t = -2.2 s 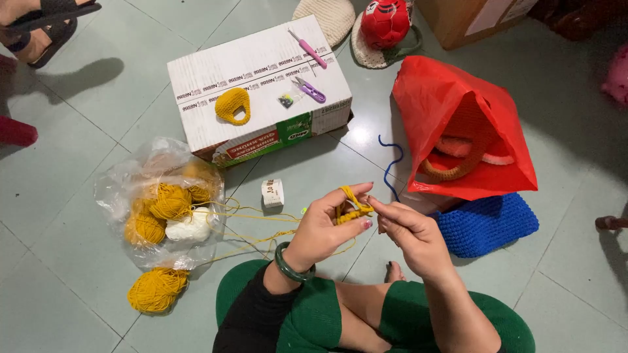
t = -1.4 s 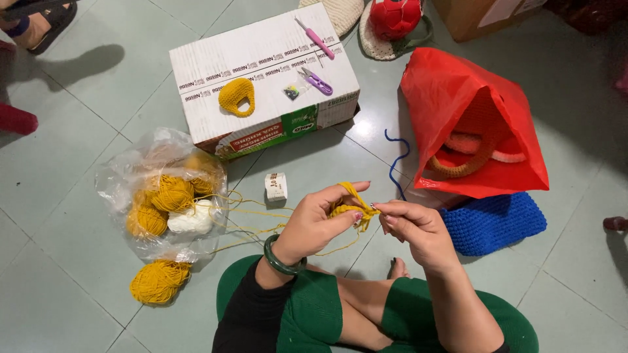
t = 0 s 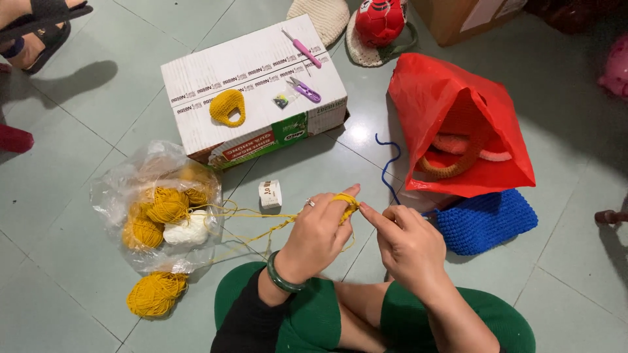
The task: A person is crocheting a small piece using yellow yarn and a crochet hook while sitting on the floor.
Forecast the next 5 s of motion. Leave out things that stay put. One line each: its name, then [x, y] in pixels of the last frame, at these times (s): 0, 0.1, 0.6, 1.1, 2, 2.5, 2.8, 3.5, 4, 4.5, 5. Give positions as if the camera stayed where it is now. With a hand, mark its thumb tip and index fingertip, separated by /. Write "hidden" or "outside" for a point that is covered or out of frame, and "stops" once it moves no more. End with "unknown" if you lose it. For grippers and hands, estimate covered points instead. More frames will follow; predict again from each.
yellow crochet work in progress: [348, 208] [350, 208] [356, 200] [339, 214] [345, 213] [343, 220] [350, 214] [345, 213] [341, 220] [344, 225] [351, 215]
yellow-handled crochet hook: [380, 215] [379, 214] [372, 214] [366, 213] [370, 216] [369, 222] [370, 220] [373, 214] [375, 220] [380, 229] [379, 212]
left hand: [351, 212]/[355, 201] [355, 210]/[359, 202] [360, 206]/[358, 197] [344, 221]/[347, 181] [355, 220]/[354, 214] [353, 234]/[341, 232] [356, 222]/[368, 212] [356, 223]/[348, 217] [349, 230]/[349, 221] [338, 238]/[370, 205] [363, 224]/[366, 206]
right hand: [384, 220]/[362, 209] [382, 218]/[363, 206] [373, 214]/[363, 203] [380, 213]/[355, 209] [385, 222]/[362, 215] [375, 227]/[357, 210] [379, 223]/[359, 214] [374, 215]/[369, 211] [378, 219]/[374, 221] [384, 225]/[381, 228] [380, 220]/[369, 205]

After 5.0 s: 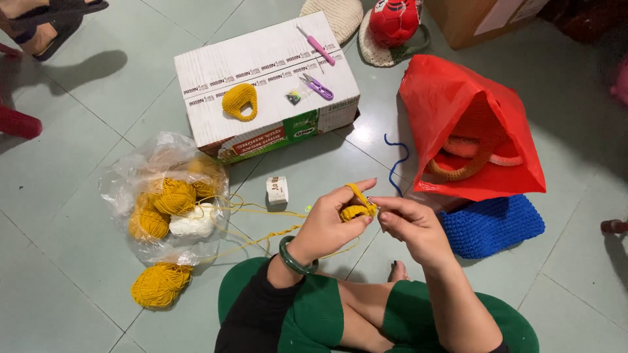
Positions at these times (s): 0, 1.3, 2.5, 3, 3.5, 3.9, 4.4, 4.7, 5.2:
yellow crochet work in progress: [356, 211] [350, 207] [359, 218] [351, 219] [346, 218] [353, 211] [354, 211] [347, 213] [340, 219]
yellow-handled crochet hook: [383, 209] [383, 213] [382, 214] [379, 222] [394, 223] [382, 216] [377, 213] [385, 216] [369, 218]
left hand: [368, 220]/[371, 202] [364, 213]/[362, 203] [351, 221]/[364, 186] [355, 225]/[366, 205] [354, 214]/[360, 205] [354, 211]/[363, 192] [357, 211]/[349, 187] [358, 216]/[335, 162] [346, 227]/[346, 169]
right hand: [384, 217]/[374, 202] [377, 220]/[376, 199] [383, 219]/[373, 206] [391, 224]/[371, 219] [392, 225]/[368, 214] [381, 229]/[368, 208] [374, 227]/[369, 205] [373, 216]/[370, 204] [386, 215]/[360, 212]

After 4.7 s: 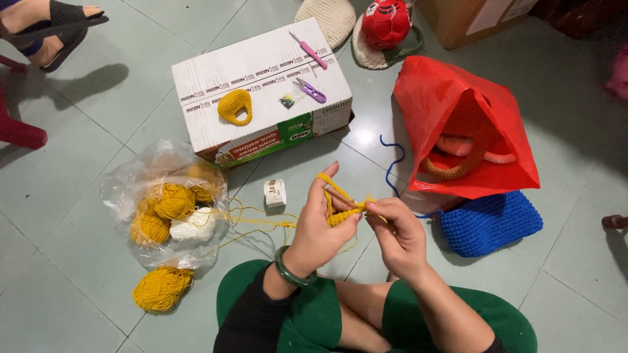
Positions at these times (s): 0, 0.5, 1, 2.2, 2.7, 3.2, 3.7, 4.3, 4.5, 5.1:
yellow crochet work in progress: [344, 215] [338, 221] [341, 214] [349, 219] [352, 218] [351, 218] [351, 218] [356, 217] [356, 217] [354, 246]
yellow-handled crochet hook: [382, 217] [366, 219] [367, 217] hidden hidden hidden hidden hidden hidden [373, 237]
left hand: [356, 218]/[333, 166] [344, 229]/[343, 172] [352, 226]/[356, 181] [355, 230]/[366, 185] [356, 228]/[363, 182] [355, 230]/[362, 186] [354, 239]/[366, 191] [328, 201]/[357, 179] [325, 202]/[356, 181] [354, 239]/[353, 252]
right hand: [370, 217]/[367, 205] [383, 216]/[357, 214] [381, 223]/[358, 214] [385, 230]/[363, 211] [384, 224]/[362, 202] [382, 224]/[362, 202] [384, 225]/[364, 203] [382, 225]/[363, 202] [383, 224]/[364, 201] [375, 241]/[373, 209]

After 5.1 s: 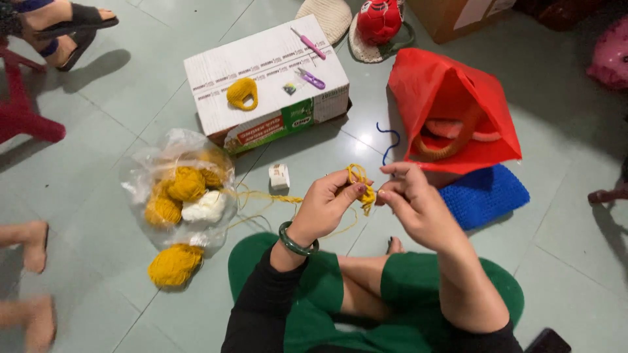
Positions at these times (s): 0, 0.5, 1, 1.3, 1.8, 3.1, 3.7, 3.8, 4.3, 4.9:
yellow crochet work in progress: [364, 191] [360, 235] [359, 235] [352, 245] [348, 250] [345, 258] [349, 255] stops
yellow-handled crochet hook: [381, 191] [381, 231] [403, 197] [399, 211] [382, 208] [382, 221] [383, 218] stops
left hand: [364, 184]/[363, 197] [355, 236]/[352, 249] [357, 244]/[363, 235] [342, 241]/[354, 251] [332, 239]/[344, 256] [339, 264]/[349, 273] [340, 257]/[351, 272] [338, 254]/[349, 275] [334, 246]/[345, 266] [337, 248]/[348, 265]
right hand: [383, 195]/[381, 166] [377, 225]/[379, 201] [368, 238]/[372, 232] [360, 247]/[356, 247] [360, 253]/[352, 251] [358, 255]/[362, 247] [364, 251]/[358, 253] [363, 250]/[357, 256] [360, 252]/[352, 255] [363, 253]/[358, 260]

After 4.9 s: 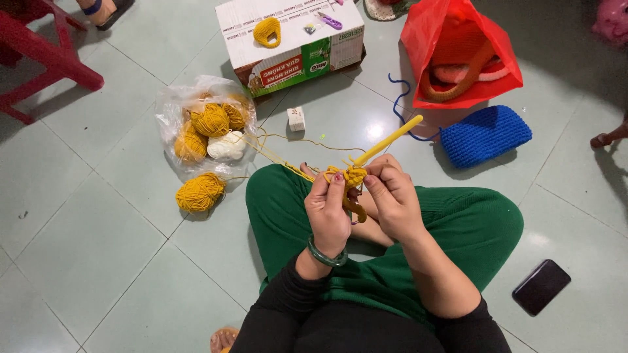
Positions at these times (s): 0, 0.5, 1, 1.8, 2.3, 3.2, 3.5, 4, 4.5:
right hand: [363, 175]/[358, 185] [365, 177]/[359, 184] [366, 176]/[360, 185] [373, 170]/[366, 175] [363, 186]/[363, 176] [361, 187]/[364, 180] [364, 182]/[364, 183] [365, 178]/[363, 189] [364, 181]/[357, 185]

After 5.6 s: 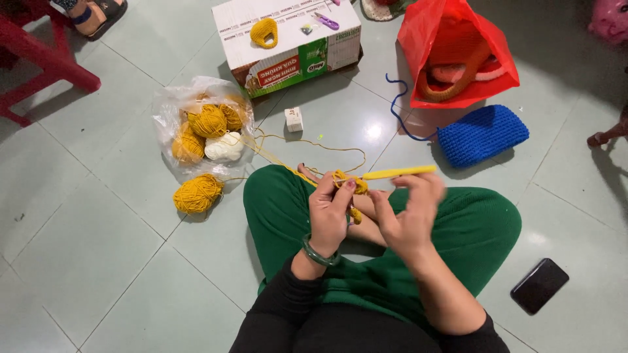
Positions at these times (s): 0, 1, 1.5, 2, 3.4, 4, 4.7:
yellow crochet work in progress: [353, 186] [350, 187] [360, 188] [360, 197] [369, 216] [366, 229] [370, 236]
yellow-handled crochet hook: [396, 173] [405, 190] [403, 195] [394, 196] [400, 208] [388, 219] [392, 222]
left hand: [353, 182]/[354, 195] [351, 195]/[355, 190] [372, 196]/[362, 165] [364, 206]/[362, 166] [304, 166]/[291, 152] [294, 165]/[279, 149] [277, 159]/[259, 146]
right hand: [371, 191]/[394, 179] [405, 185]/[393, 186] [371, 200]/[374, 176] [367, 195]/[363, 184] [367, 211]/[370, 208] [359, 228]/[361, 227] [362, 234]/[362, 234]

